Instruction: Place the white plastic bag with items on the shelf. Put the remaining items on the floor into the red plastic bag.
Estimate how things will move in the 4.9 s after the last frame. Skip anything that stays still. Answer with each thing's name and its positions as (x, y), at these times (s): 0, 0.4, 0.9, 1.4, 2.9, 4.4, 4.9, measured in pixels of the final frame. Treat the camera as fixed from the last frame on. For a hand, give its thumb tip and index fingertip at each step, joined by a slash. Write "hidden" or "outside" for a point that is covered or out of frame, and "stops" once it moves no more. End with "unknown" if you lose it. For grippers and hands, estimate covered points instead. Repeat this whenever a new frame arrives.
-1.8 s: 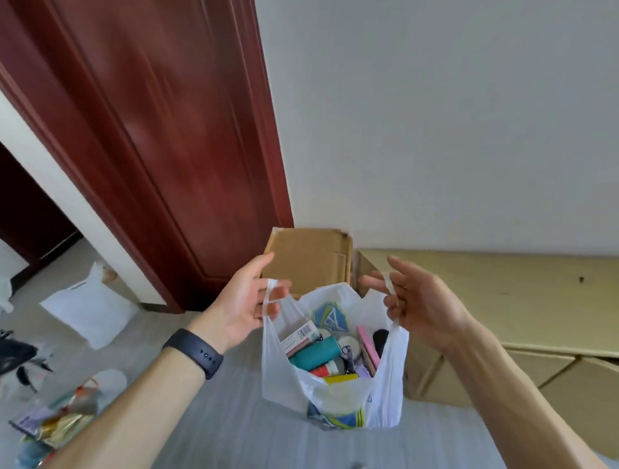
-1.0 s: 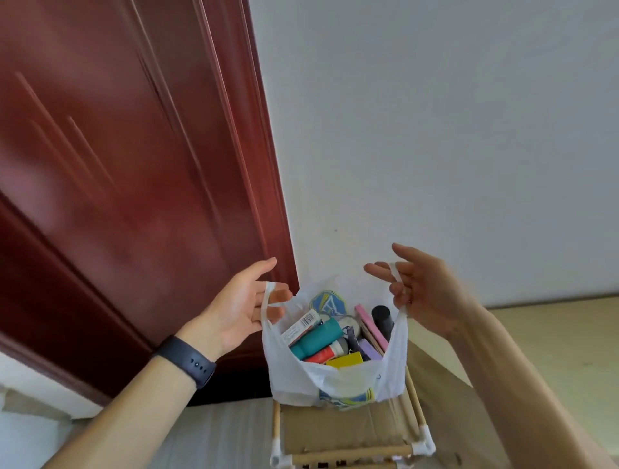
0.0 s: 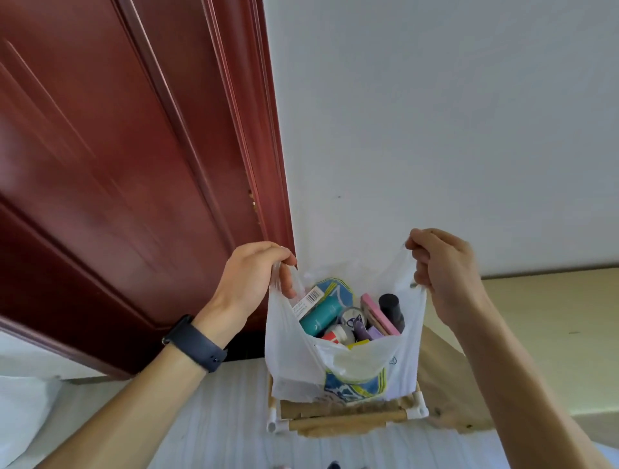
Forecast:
white plastic bag filled with items: (344, 338) (369, 350) (357, 342) (348, 352) (341, 354) (429, 368) hidden
left hand: (284, 253)/(295, 270) (283, 279)/(296, 300) (314, 336)/(264, 293) (303, 304)/(289, 298) (339, 361)/(335, 318) outside unknown
right hand: (412, 233)/(410, 251) (430, 257)/(429, 278) (405, 320)/(427, 286) (357, 303)/(359, 296) (354, 353)/(347, 338) outside unknown

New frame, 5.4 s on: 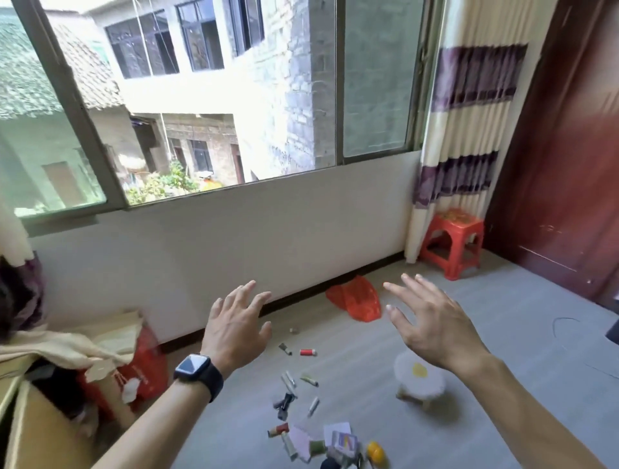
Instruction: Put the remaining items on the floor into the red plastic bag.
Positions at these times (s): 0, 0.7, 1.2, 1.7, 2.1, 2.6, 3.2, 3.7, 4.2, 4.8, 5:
red plastic bag: (356, 298) (356, 298) (356, 298) (356, 298) (356, 298) (356, 298) (361, 301) (347, 284) (352, 287) (361, 292) (356, 294)
left hand: (270, 320)/(269, 288) (345, 233)/(341, 223) (343, 238)/(338, 234) (339, 225)/(336, 225) (344, 242)/(339, 245) (347, 284)/(339, 286) (345, 289)/(333, 291) (325, 276)/(312, 288) (344, 281)/(338, 276) (341, 292)/(349, 291) (336, 293)/(336, 293)
right hand: (391, 306)/(385, 282) (406, 218)/(402, 211) (385, 218)/(380, 216) (369, 210)/(367, 210) (363, 233)/(362, 234) (363, 282)/(361, 279) (354, 280)/(356, 280) (347, 272)/(347, 272) (356, 283)/(354, 282) (367, 277)/(363, 276) (368, 285)/(365, 281)

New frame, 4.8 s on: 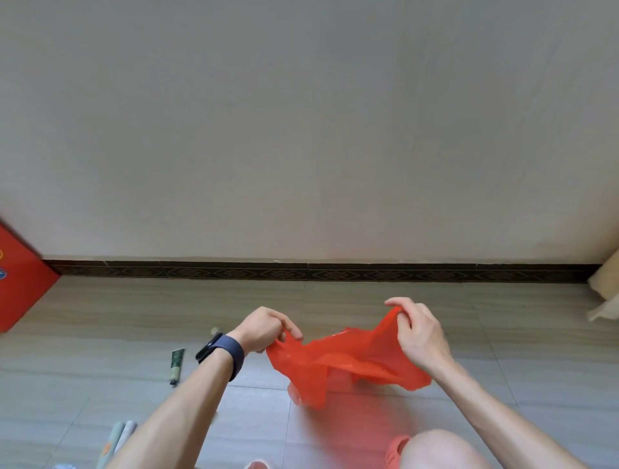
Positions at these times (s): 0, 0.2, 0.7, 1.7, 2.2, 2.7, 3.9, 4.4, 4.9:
red plastic bag: (346, 360) (335, 355) (330, 345) (338, 340) (346, 347) (340, 349) (334, 367) (327, 369) (326, 363)
left hand: (270, 332)/(299, 338) (259, 324)/(272, 319) (253, 381)/(254, 314) (260, 330)/(254, 331) (275, 349)/(287, 336) (288, 361)/(278, 350) (281, 355)/(298, 339) (268, 380)/(280, 333) (267, 384)/(274, 346)
right hand: (399, 315)/(386, 306) (389, 343)/(392, 325) (401, 380)/(416, 336) (408, 334)/(404, 336) (424, 346)/(421, 329) (412, 330)/(409, 321) (415, 361)/(396, 361) (384, 379)/(371, 371) (386, 389)/(374, 342)

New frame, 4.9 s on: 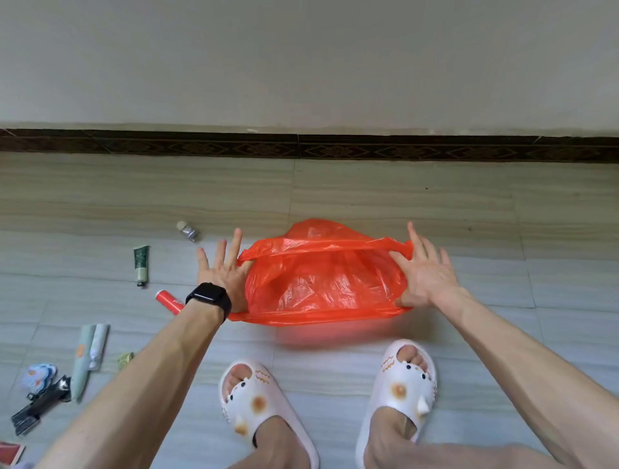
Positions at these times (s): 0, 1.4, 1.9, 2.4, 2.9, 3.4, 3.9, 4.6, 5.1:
red plastic bag: (322, 276) (334, 255) (331, 249) (321, 256) (315, 252) (312, 252) (321, 243) stops
left hand: (249, 297)/(255, 252) (302, 239)/(316, 218) (284, 256)/(318, 252) (283, 260)/(296, 213) (286, 227)/(300, 210) (280, 256)/(287, 242) (86, 306)/(93, 262) (11, 434)/(7, 410) (114, 384)/(127, 362)
right hand: (396, 303)/(386, 247) (328, 291)/(332, 283) (369, 263)/(339, 211) (362, 266)/(338, 219) (340, 273)/(318, 235) (318, 251)/(301, 233) (202, 269)/(181, 248) (80, 358)/(78, 337) (168, 328)/(172, 318)

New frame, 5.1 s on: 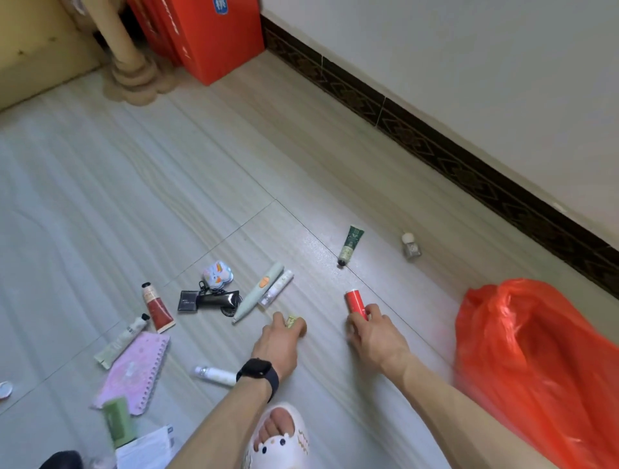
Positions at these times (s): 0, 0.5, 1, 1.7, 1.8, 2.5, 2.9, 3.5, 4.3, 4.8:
red glue stick with white cap: (357, 307) (425, 344) (599, 423) (522, 342) stops
olive-green cream tube: (291, 322) (357, 307) (429, 321) (512, 337) stops
white lip balm stick: (215, 375) (215, 375) (215, 375) (215, 375) (215, 375) (215, 375) (241, 346) (300, 318) (561, 379) (547, 378)
small silvery-white tube: (277, 288) (277, 288) (277, 288) (277, 288) (277, 288) (277, 288) (268, 297) (368, 385) (581, 403) (563, 396)
left hand: (284, 344)/(301, 331) (374, 322)/(382, 271) (576, 370)/(568, 353) (508, 328)/(512, 305) (454, 314)/(460, 291) (198, 379)/(210, 350) (224, 360)/(226, 346) (306, 330)/(292, 332) (610, 400)/(566, 390) (416, 339)/(398, 319)
right hand: (352, 330)/(354, 320) (448, 378)/(423, 322) outside/(611, 440) (566, 403)/(547, 372) (555, 400)/(527, 366) (304, 341)/(291, 321) (285, 302)/(271, 284) (383, 396)/(392, 392) (616, 421)/(603, 406) (560, 402)/(543, 404)

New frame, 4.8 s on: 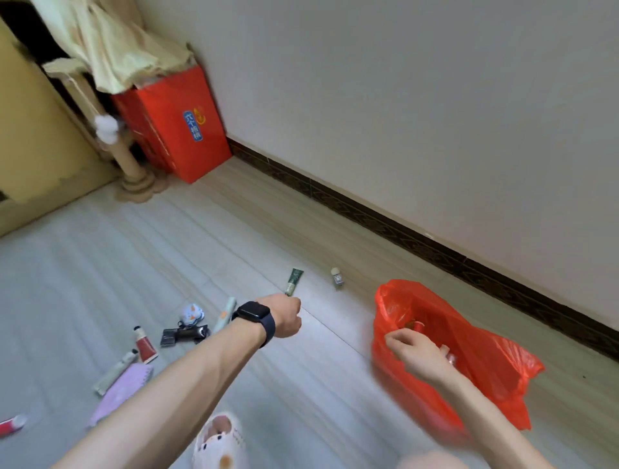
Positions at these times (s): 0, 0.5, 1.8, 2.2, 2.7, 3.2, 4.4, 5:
dark green cream tube: (293, 281) (293, 281) (304, 331) (437, 334) (432, 339) (432, 339) hidden hidden
small clear bottle with white cap: (337, 278) (337, 278) (357, 377) (469, 388) (454, 377) hidden hidden hidden
mint-green pen-shaped device with orange button: (226, 313) (226, 313) (226, 313) (226, 313) (226, 313) (226, 313) (219, 321) (272, 331)
black clipper with tag: (191, 335) (191, 335) (191, 335) (191, 335) (191, 335) (191, 335) (199, 331) (212, 343)
left hand: (298, 315)/(294, 310) (205, 312)/(206, 307) (299, 350)/(304, 336) (418, 343)/(428, 330) (392, 367)/(412, 347) (314, 343)/(318, 328) (180, 344)/(188, 318) (209, 345)/(211, 339)
right hand: (387, 342)/(383, 349) (307, 276)/(305, 266) (349, 381)/(353, 360) (458, 386)/(465, 370) (456, 378)/(458, 373) (397, 361)/(385, 349) (211, 325)/(213, 317) (261, 335)/(271, 312)

